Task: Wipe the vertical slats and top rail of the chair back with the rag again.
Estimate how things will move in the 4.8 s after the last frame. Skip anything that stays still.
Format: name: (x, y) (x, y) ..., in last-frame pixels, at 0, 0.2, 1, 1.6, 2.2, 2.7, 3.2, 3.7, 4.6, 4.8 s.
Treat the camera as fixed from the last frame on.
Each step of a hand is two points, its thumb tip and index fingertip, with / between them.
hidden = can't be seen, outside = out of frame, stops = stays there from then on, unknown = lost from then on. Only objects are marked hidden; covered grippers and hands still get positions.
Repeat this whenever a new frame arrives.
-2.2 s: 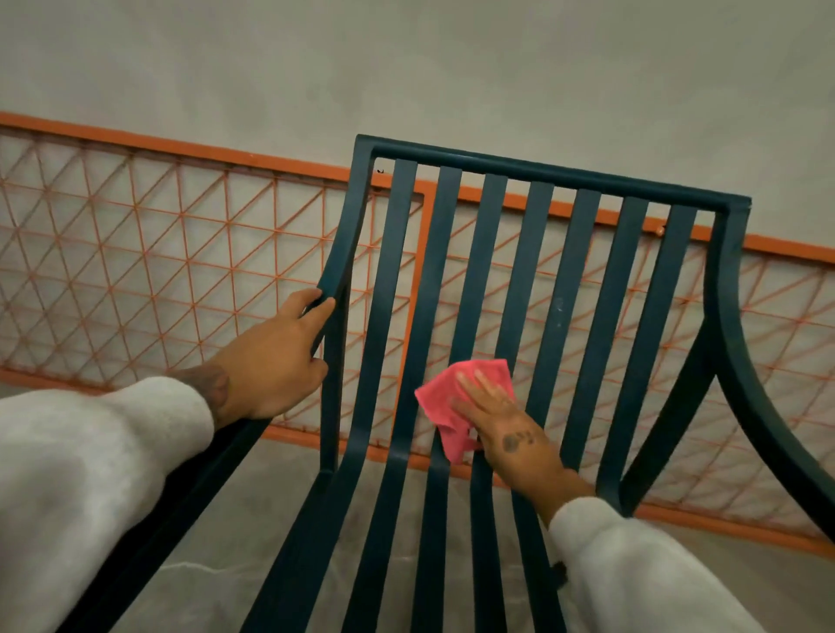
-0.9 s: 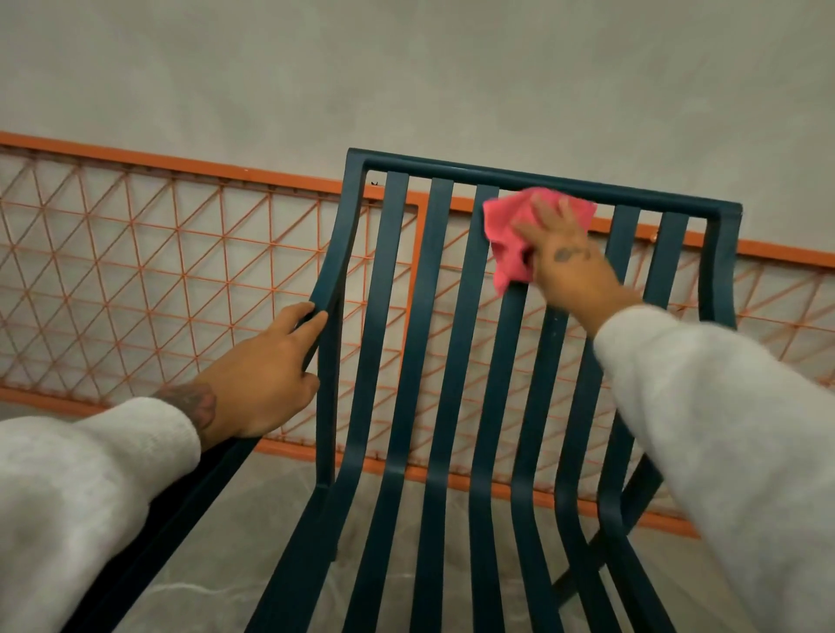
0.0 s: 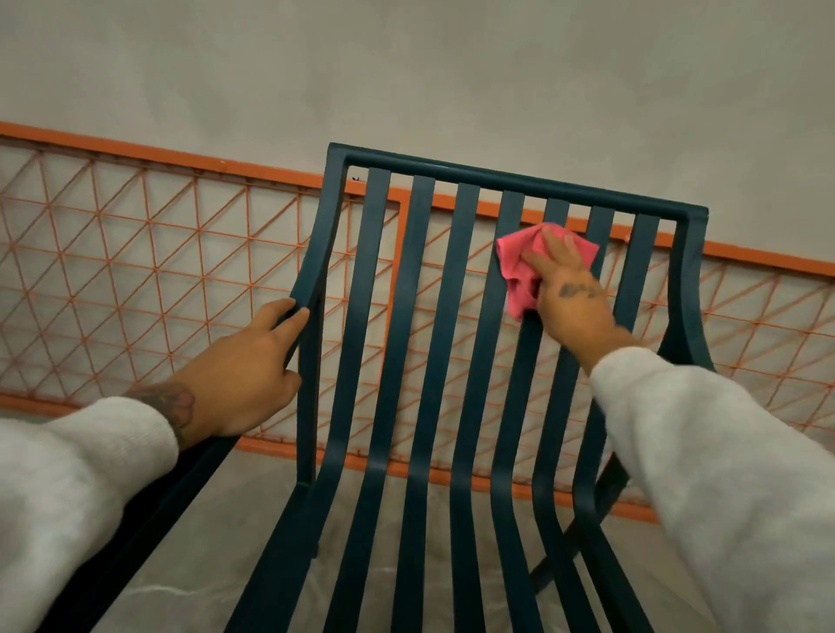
pink rag: (538, 262) (534, 285) (487, 554) (516, 519) (599, 214) (552, 427) (580, 282) (566, 350) (593, 405) (620, 290)
left hand: (303, 366)/(304, 295) (301, 363)/(303, 294) (300, 365)/(307, 307) (303, 369)/(311, 300) (289, 393)/(299, 312) (298, 385)/(306, 299) (312, 372)/(310, 292) (308, 374)/(309, 294) stops
right hand: (545, 292)/(529, 233) (536, 322)/(522, 267) (509, 551)/(491, 551) (523, 499)/(500, 500) (622, 229)/(580, 199) (554, 457)/(549, 408) (581, 308)/(579, 261) (572, 361)/(567, 329) (588, 434)/(591, 392) (631, 295)/(621, 279)

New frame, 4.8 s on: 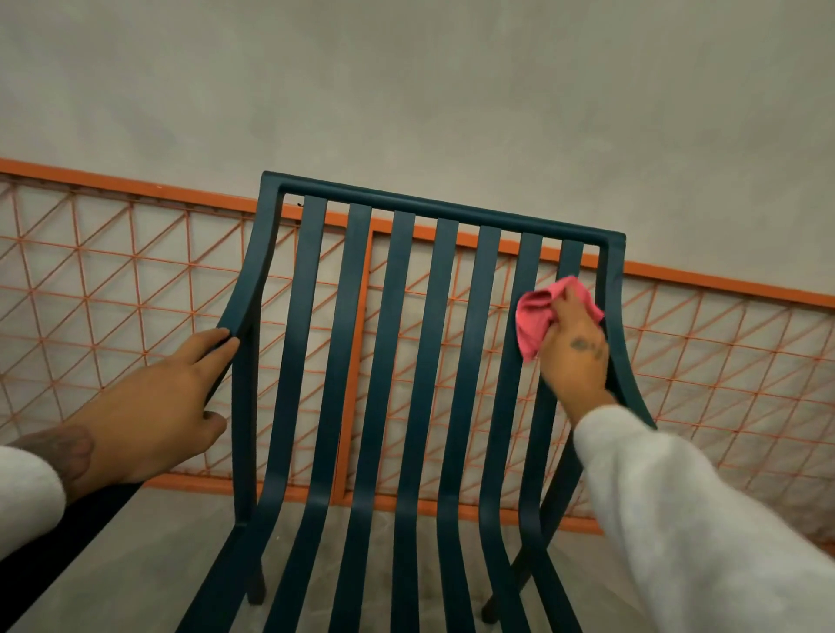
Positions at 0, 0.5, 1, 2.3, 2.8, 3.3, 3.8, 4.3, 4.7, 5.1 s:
pink rag: (551, 312) (531, 447) (563, 185) (306, 196) (222, 302) (228, 302) (169, 390) outside outside outside
left hand: (228, 407)/(236, 322) (236, 408)/(239, 320) (233, 381)/(237, 312) (231, 380)/(223, 306) (226, 379)/(206, 353) (233, 380)/(216, 368) (151, 445)/(163, 453) outside/(41, 552) outside outside/(26, 566)
right hand: (560, 317)/(550, 301) (535, 473)/(531, 441) (574, 195)/(566, 184) (322, 198)/(290, 167) (209, 302)/(197, 316) (230, 314)/(197, 320) (164, 393)/(98, 403) outside outside outside

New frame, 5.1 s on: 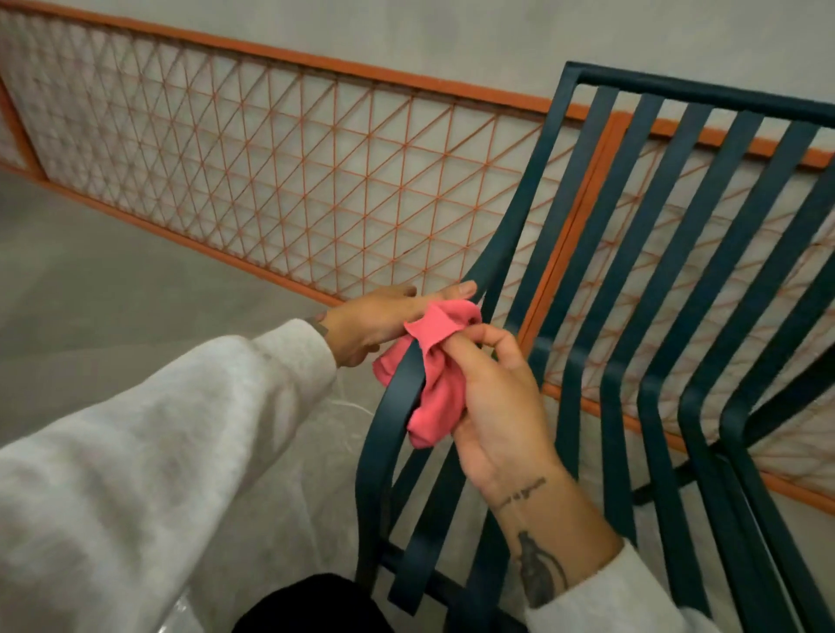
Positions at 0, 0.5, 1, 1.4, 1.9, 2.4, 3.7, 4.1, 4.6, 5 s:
pink rag: (432, 367) (523, 356) outside outside (800, 112) outside outside outside outside outside
left hand: (486, 288)/(442, 310) (507, 279)/(487, 245) (742, 201)/(727, 168) (745, 110)/(755, 53) (694, 135)/(709, 99) outside outside outside outside outside
right hand: (422, 324)/(445, 331) (518, 342)/(562, 301) outside outside (820, 104)/(814, 101) outside outside outside outside outside

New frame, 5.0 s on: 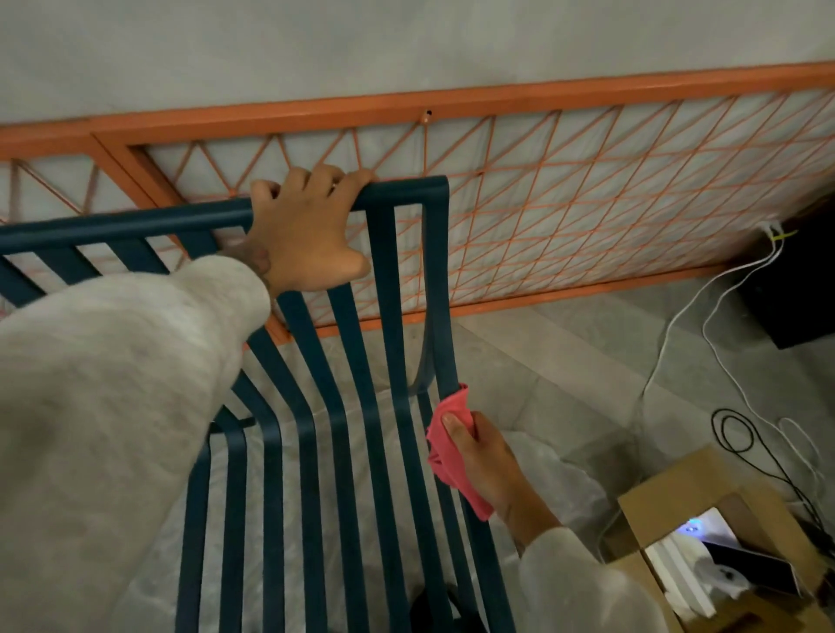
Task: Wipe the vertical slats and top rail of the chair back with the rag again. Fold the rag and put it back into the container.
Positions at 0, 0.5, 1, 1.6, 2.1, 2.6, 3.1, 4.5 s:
pink rag: (454, 448) (473, 516) (480, 555) (487, 585) outside outside hidden hidden
left hand: (365, 262)/(373, 177) (471, 475)/(453, 453) (482, 506)/(481, 510) (482, 503)/(471, 510) (431, 593)/(433, 584) outside unknown
right hand: (451, 410)/(451, 416) (466, 491)/(460, 483) (471, 524)/(465, 523) (475, 543)/(472, 549) (537, 632)/(536, 621) outside unknown

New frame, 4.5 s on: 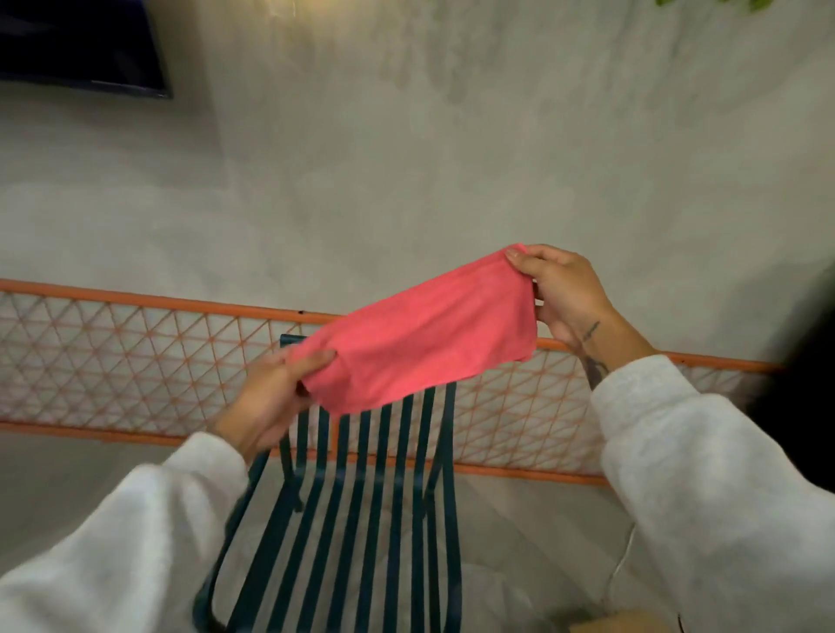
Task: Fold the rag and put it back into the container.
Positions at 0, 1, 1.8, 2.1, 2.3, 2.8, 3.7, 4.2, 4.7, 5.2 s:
pink rag: (420, 334) (382, 377) (362, 349) (387, 345) (401, 337) (401, 383) (393, 372) (409, 353) (383, 391) (229, 556)
left hand: (333, 355)/(329, 348) (392, 308)/(401, 311) (362, 287)/(376, 286) (322, 305)/(332, 310) (323, 319)/(333, 318) (427, 344)/(415, 337) (353, 381)/(360, 337) (353, 327)/(356, 329) (329, 373)/(344, 373) (183, 582)/(174, 560)
right hand: (505, 255)/(502, 255) (397, 328)/(399, 322) (401, 384)/(397, 360) (433, 325)/(435, 283) (434, 298)/(449, 237) (426, 331)/(428, 288) (429, 366)/(426, 350) (462, 352)/(463, 351) (422, 373)/(425, 374) (264, 539)/(261, 495)

